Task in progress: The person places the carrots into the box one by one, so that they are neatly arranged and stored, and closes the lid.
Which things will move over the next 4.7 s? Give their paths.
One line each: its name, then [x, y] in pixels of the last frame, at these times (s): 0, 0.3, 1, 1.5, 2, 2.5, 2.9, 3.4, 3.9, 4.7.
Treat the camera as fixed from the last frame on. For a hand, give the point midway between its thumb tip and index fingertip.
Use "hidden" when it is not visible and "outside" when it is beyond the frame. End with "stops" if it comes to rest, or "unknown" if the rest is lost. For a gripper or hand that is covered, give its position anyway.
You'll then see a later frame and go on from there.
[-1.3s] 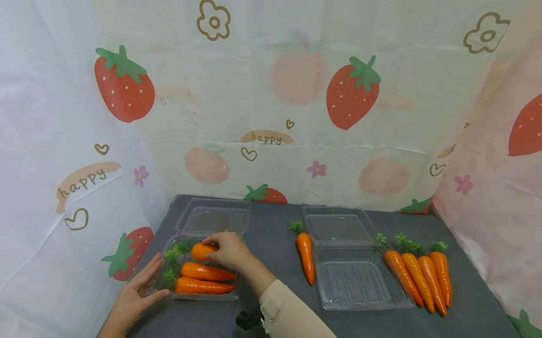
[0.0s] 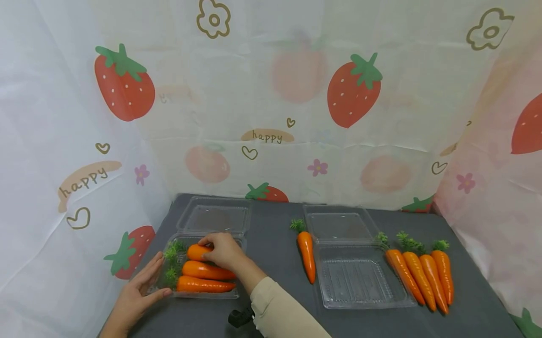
orange carrot with green leaves: [307, 252] [307, 252] [307, 252] [307, 252] [307, 252] [307, 252] [307, 252] [307, 252] [306, 242] [299, 239]
right hand: [201, 245] [202, 246] [205, 247] [208, 244] [226, 244] [250, 250] [264, 248] [280, 242] [288, 241] [289, 237]

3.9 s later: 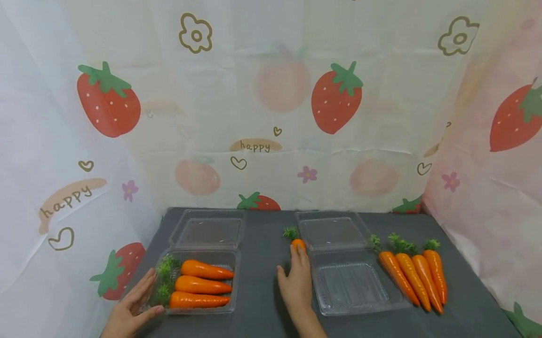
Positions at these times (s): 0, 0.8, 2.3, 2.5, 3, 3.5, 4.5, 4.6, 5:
orange carrot with green leaves: [299, 249] [292, 246] [280, 249] [279, 248] [270, 247] [257, 249] [222, 260] [218, 262] [206, 271]
right hand: [281, 249] [282, 245] [278, 244] [277, 243] [269, 243] [257, 245] [225, 255] [222, 257] [212, 264]

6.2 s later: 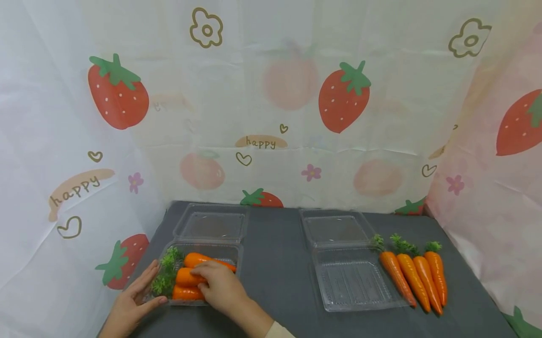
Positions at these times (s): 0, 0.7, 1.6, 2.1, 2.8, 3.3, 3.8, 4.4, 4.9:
left hand: [170, 271] [169, 270] [167, 267] [165, 269] [160, 263] [161, 245] [165, 237] [176, 232] [175, 231]
right hand: [197, 270] [197, 272] [206, 270] [217, 266] [230, 252] [240, 240] [244, 235] stops

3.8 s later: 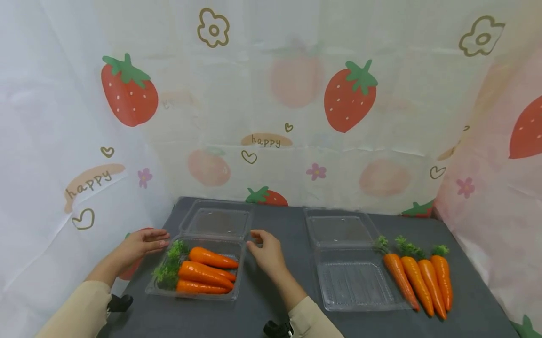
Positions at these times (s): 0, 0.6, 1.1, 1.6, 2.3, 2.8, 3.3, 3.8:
left hand: [172, 231] [182, 227] [181, 226] [182, 226] [186, 226] [185, 222] [182, 221] [177, 223]

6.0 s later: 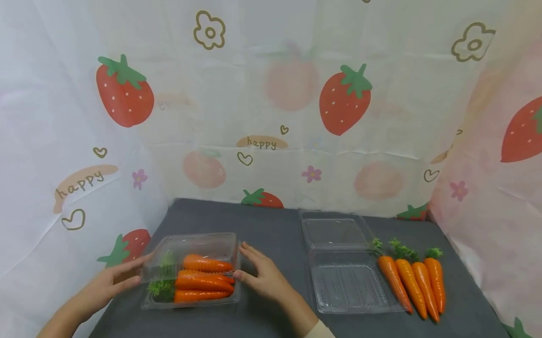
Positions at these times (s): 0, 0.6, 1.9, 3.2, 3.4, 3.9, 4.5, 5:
orange carrot with green leaves: [203, 264] [209, 254] [216, 237] stops
orange carrot with green leaves: [199, 281] [205, 270] [211, 250] stops
clear plastic clamshell box: [192, 270] [201, 259] [210, 242] stops
left hand: [154, 257] [167, 254] [176, 244] [173, 255] stops

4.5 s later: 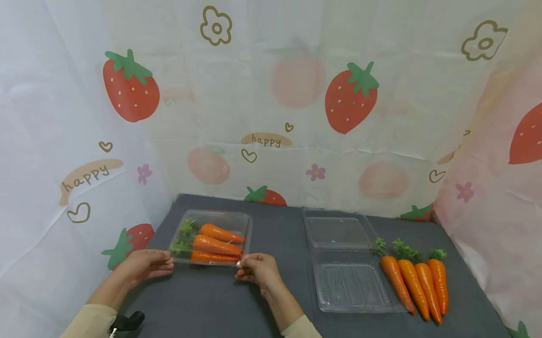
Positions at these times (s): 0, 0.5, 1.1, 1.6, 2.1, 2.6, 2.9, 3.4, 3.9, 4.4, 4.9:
left hand: [176, 250] [176, 250] [175, 251] [166, 252] [161, 239] [181, 231] [201, 235] [231, 242] [263, 253] [294, 267] [316, 279]
right hand: [240, 255] [239, 254] [240, 252] [247, 253] [248, 253] [262, 259] [279, 259] [309, 257] [336, 259] [362, 259] [383, 260]

